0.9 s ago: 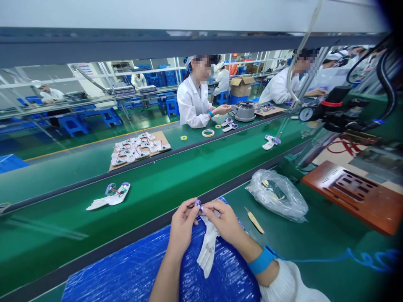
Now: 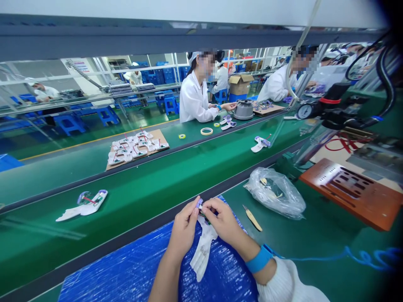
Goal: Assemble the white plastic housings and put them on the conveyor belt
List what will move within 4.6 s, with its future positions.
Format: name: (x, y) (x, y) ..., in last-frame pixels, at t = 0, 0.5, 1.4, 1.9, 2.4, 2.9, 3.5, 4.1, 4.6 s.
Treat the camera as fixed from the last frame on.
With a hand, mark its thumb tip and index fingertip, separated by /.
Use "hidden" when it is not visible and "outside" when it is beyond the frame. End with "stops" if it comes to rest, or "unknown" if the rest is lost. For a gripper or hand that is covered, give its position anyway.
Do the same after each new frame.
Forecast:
white plastic housing with purple end: (204, 242) (197, 236) (138, 182) stops
white plastic housing with purple end: (260, 144) (260, 144) (242, 150) (194, 180) (193, 214) (203, 219) (191, 251) (183, 247) (198, 231)
left hand: (198, 208)/(200, 197) (198, 206)/(200, 193) (164, 193)/(169, 191) (194, 211)/(208, 200) (204, 228)/(214, 213) (207, 225)/(210, 216) (188, 206)/(194, 208) (174, 201)/(175, 200) (192, 205)/(193, 200)
right hand: (203, 207)/(204, 215) (203, 204)/(202, 210) (247, 139)/(250, 137) (204, 165)/(206, 173) (206, 202)/(207, 211) (208, 201)/(207, 210) (198, 219)/(199, 224) (199, 216)/(201, 222) (204, 209)/(203, 213)

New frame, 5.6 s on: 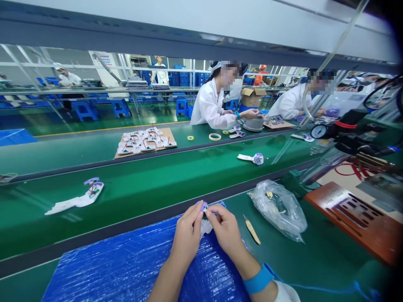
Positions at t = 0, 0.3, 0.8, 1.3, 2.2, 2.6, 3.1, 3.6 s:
white plastic housing with purple end: (205, 221) (204, 222) (170, 168) (158, 175) stops
white plastic housing with purple end: (252, 159) (252, 159) (252, 159) (231, 158) (206, 229) (216, 237) (224, 249) (210, 248)
left hand: (203, 213)/(206, 202) (204, 214)/(207, 204) (174, 204)/(172, 191) (181, 199)/(185, 193) (201, 217)/(202, 208) (202, 207)/(201, 209) (207, 212)/(202, 221) (203, 208)/(205, 204)
right hand: (207, 211)/(205, 215) (207, 213)/(206, 217) (192, 159)/(193, 164) (242, 149)/(245, 148) (214, 213)/(210, 214) (210, 222)/(204, 225) (212, 221)/(211, 228) (211, 220)/(209, 227)

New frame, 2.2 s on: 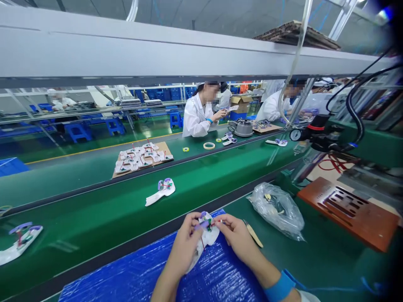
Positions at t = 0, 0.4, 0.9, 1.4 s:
white plastic housing with purple end: (205, 235) (214, 241) (221, 250) (210, 252)
left hand: (203, 226)/(203, 218) (203, 217)/(203, 219) (207, 221)/(204, 231) (204, 217)/(206, 214)
right hand: (214, 221)/(212, 222) (212, 231)/(207, 235) (213, 230)/(213, 237) (213, 228)/(212, 236)

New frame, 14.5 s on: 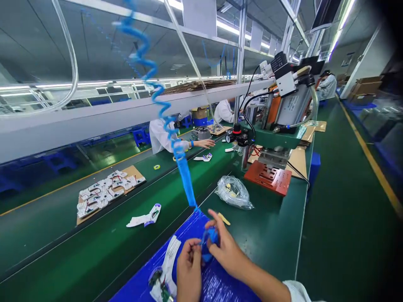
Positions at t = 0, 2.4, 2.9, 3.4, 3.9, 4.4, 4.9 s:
white plastic housing with purple end: hidden hidden (194, 239) (192, 247) (191, 254) (193, 258) (197, 256)

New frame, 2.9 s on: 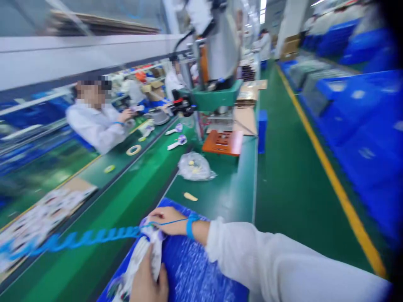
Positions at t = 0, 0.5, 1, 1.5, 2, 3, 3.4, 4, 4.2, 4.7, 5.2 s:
white plastic housing with purple end: (153, 236) (148, 248) (147, 256) (146, 261) (154, 254) (152, 254) (153, 254) (152, 256) (154, 255) (152, 257) hidden
left hand: (159, 263)/(152, 244) (150, 274)/(160, 246) (126, 254)/(136, 259) (135, 258)/(135, 261) (148, 254)/(135, 245) (145, 251)/(145, 236) (145, 251)/(146, 236) (145, 251)/(146, 236) (146, 250)/(147, 235) (146, 255)/(146, 239) unknown
right hand: (147, 223)/(145, 222) (155, 242)/(152, 248) (145, 241)/(151, 244) (146, 245)/(148, 252) (149, 244)/(151, 249) (148, 244)/(152, 251) (148, 245)/(152, 251) (147, 246)/(152, 252) (148, 246)/(152, 251) (144, 249)/(149, 256) (148, 204)/(148, 204)

